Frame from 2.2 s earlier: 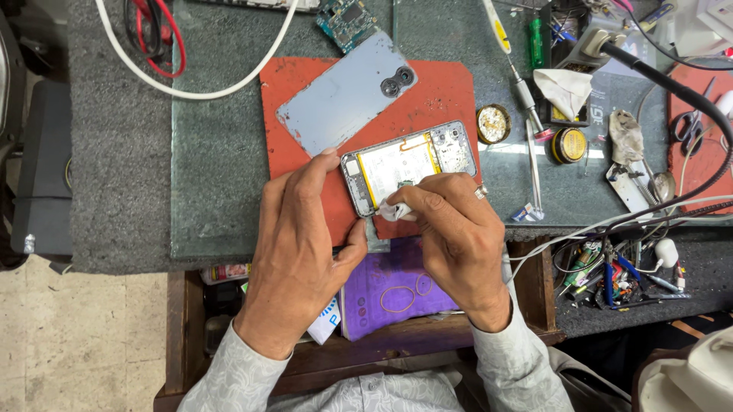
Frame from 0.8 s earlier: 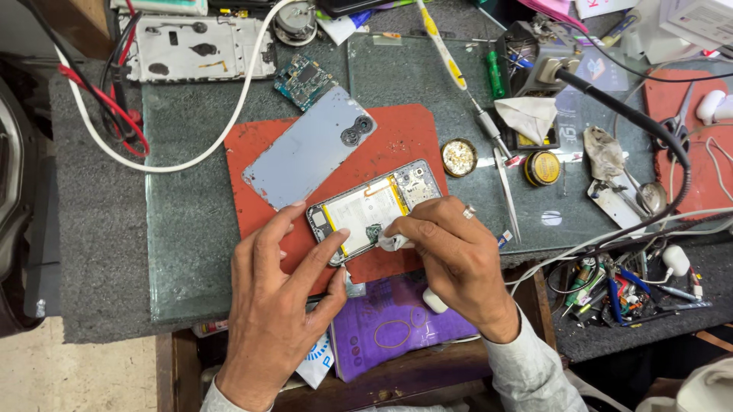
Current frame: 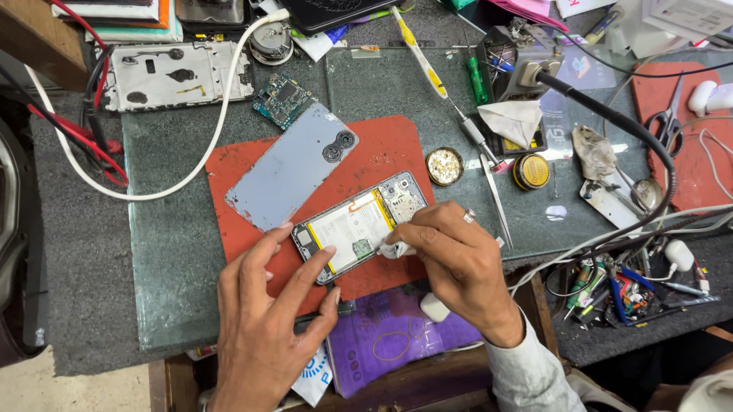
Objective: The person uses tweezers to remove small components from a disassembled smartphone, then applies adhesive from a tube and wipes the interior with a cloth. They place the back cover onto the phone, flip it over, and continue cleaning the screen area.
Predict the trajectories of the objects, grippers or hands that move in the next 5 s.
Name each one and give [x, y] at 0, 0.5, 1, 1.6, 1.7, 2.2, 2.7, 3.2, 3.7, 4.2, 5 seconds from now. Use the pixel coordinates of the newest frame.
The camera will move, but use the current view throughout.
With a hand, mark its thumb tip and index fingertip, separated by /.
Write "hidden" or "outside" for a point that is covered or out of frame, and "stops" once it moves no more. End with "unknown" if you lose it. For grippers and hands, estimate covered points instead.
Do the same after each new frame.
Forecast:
white adhesive tube: [396, 248] [405, 244] [412, 239] [424, 233] [428, 231] [439, 225] [447, 222] [457, 217] [458, 212] [464, 198] [445, 189]
left hand: [334, 298]/[331, 254] [333, 297]/[333, 252] [336, 298]/[332, 251] [334, 297]/[331, 254] [335, 297]/[332, 254] [335, 301]/[332, 257] [336, 300]/[333, 257] [336, 301]/[332, 257] [338, 301]/[333, 260] [340, 301]/[331, 258] [284, 280]/[264, 272]
right hand: [418, 249]/[398, 236] [426, 237]/[408, 223] [441, 238]/[414, 223] [446, 227]/[425, 216] [447, 225]/[429, 213] [452, 217]/[438, 209] [460, 215]/[447, 207] [474, 210]/[457, 200] [473, 204]/[461, 195] [468, 201]/[471, 183] [463, 189]/[450, 175]

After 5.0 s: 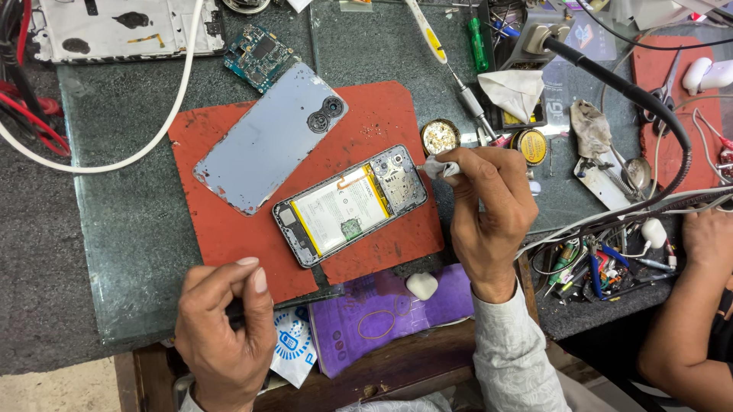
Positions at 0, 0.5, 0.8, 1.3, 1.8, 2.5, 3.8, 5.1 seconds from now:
white adhesive tube: [440, 168] [434, 170] [435, 174] [440, 179] [438, 175] [438, 184] [448, 193] [439, 184]
left hand: [260, 272]/[236, 264] [282, 265]/[234, 240] [270, 257]/[237, 222] [261, 259]/[228, 209] [264, 262]/[228, 205] stops
right hand: [459, 168]/[446, 152] [450, 167]/[440, 154] [454, 172]/[442, 157] [456, 176]/[445, 161] [458, 173]/[444, 154] [461, 182]/[446, 164] [463, 190]/[451, 177] [442, 184]/[446, 170]

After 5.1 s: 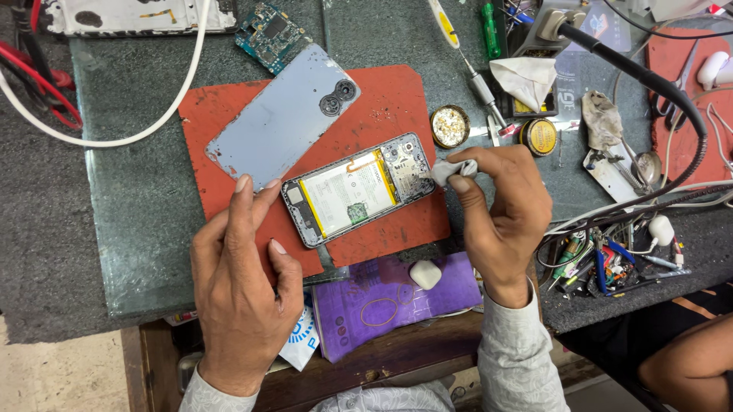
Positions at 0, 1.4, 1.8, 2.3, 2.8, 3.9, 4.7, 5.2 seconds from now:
white adhesive tube: [454, 171] [507, 155] [494, 155] stops
phone back cover: [284, 119] [287, 118] [364, 277] [414, 218] [361, 192] [354, 190] [350, 188] [356, 182]
left hand: [275, 244]/[239, 179] [285, 128]/[254, 93] [366, 317]/[378, 314] [266, 361]/[267, 362] [242, 260]/[206, 225] [312, 273]/[297, 216] [324, 278]/[290, 221] [386, 248]/[369, 181]
right hand: [455, 173]/[461, 158] [547, 154]/[555, 133] [435, 323]/[449, 264] [439, 270]/[435, 199] [400, 224]/[362, 159] [395, 217]/[352, 159] [440, 165]/[446, 118] [377, 252]/[386, 160]

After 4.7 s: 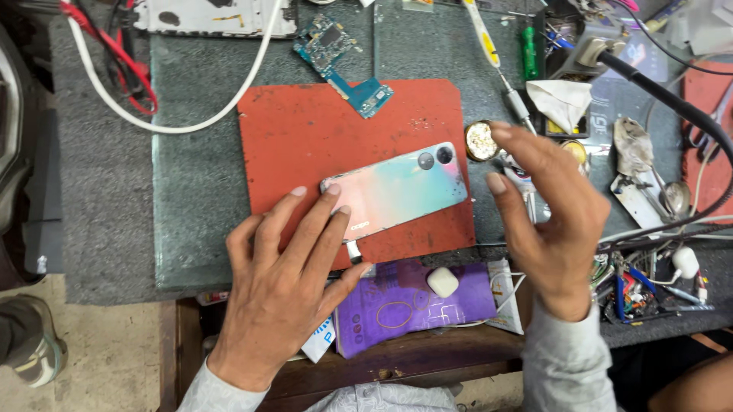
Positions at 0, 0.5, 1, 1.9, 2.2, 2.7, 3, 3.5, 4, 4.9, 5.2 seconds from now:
phone back cover: [395, 191] [402, 185] [398, 180] [400, 181] [400, 183] [399, 185] [402, 190] [414, 193] [419, 194] hidden hidden
smartphone body: [395, 193] [395, 193] [395, 193] [395, 193] [395, 193] [395, 193] [395, 193] [412, 194] [415, 194] [447, 239] [384, 263]
phone screen with orange backing: hidden hidden hidden hidden hidden hidden hidden hidden hidden [425, 228] [355, 256]
left hand: [363, 272]/[339, 215] [423, 249]/[415, 185] [427, 252]/[412, 180] [430, 256]/[413, 178] [438, 251]/[413, 178] [438, 258]/[419, 175] [442, 260]/[423, 179] [418, 234]/[389, 160] [416, 216]/[407, 157] [402, 275]/[404, 266] [368, 329]/[320, 235]
right hand: [482, 175]/[491, 132] [417, 250]/[432, 167] [408, 251]/[427, 166] [416, 251]/[429, 163] [421, 240]/[430, 159] [470, 245]/[460, 185] [455, 243]/[450, 193] [487, 261]/[512, 223] [470, 262]/[479, 220] [440, 264]/[481, 168] [371, 344]/[368, 200]

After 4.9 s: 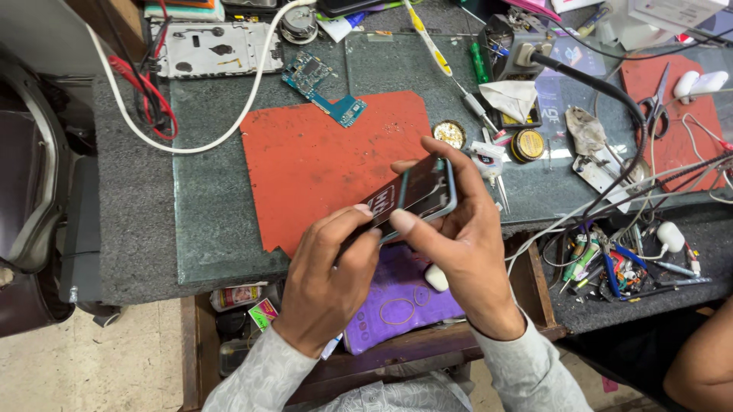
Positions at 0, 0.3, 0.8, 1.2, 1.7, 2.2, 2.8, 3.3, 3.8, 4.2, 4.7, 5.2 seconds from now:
white adhesive tube: [487, 160] [487, 160] [487, 160] [487, 160] [487, 160] [487, 160] [543, 184] [466, 258] [381, 321] [381, 325] [371, 314] [379, 308]
smartphone body: [410, 209] [355, 230] [392, 202] [394, 192] [382, 198] [382, 198] [346, 196] [375, 197] stops
phone screen with orange backing: [389, 201] [332, 229] [275, 218] [267, 204] [259, 212] [280, 214] [465, 172] [440, 184] stops
left hand: [375, 244]/[373, 232] [344, 286]/[295, 205] [296, 264]/[263, 174] [289, 249]/[255, 162] [294, 254]/[250, 163] [332, 250]/[297, 151] [460, 205]/[470, 119] [468, 242]/[473, 210] [372, 298]/[364, 285] [375, 295]/[368, 291] [359, 295]/[353, 289] [374, 291]/[361, 290]
right hand: [398, 222]/[424, 142] [341, 285]/[324, 165] [394, 251]/[397, 148] [413, 226]/[426, 141] [484, 181]/[495, 142] [514, 156]/[512, 137] [565, 187]/[570, 171] [482, 248]/[471, 229] [395, 306]/[389, 280] [394, 302]/[392, 289] [397, 309]/[382, 285] [404, 296]/[383, 271]

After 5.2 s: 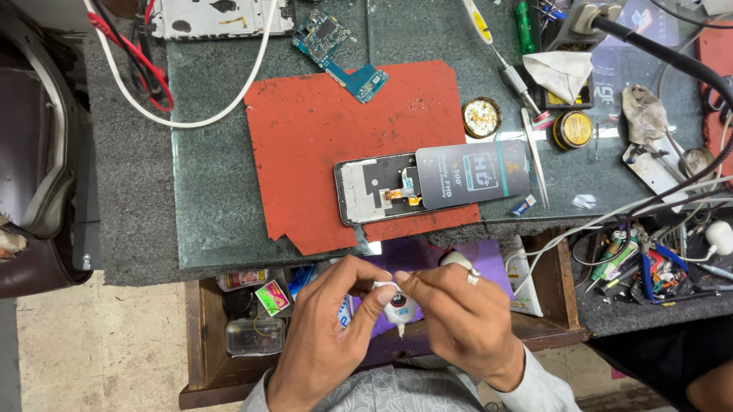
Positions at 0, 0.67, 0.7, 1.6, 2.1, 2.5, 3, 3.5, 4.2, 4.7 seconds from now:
white adhesive tube: [399, 306] [386, 250] [399, 247] [390, 184] [378, 187] [377, 188] [373, 191] [372, 189] [374, 172] [371, 173]
left hand: [394, 290]/[380, 287] [376, 293]/[390, 261] [376, 288]/[391, 251] [377, 251]/[332, 144] [373, 245]/[326, 142] [373, 245]/[324, 138] [376, 248]/[322, 139] [373, 249]/[321, 139] [368, 240]/[316, 131] [368, 238]/[316, 131]
right hand: [426, 294]/[406, 270] [407, 267]/[396, 235] [408, 260]/[397, 228] [394, 192]/[400, 172] [378, 193]/[385, 176] [377, 194]/[384, 174] [374, 195]/[379, 176] [373, 195]/[378, 176] [378, 175]/[379, 159] [374, 177]/[375, 159]

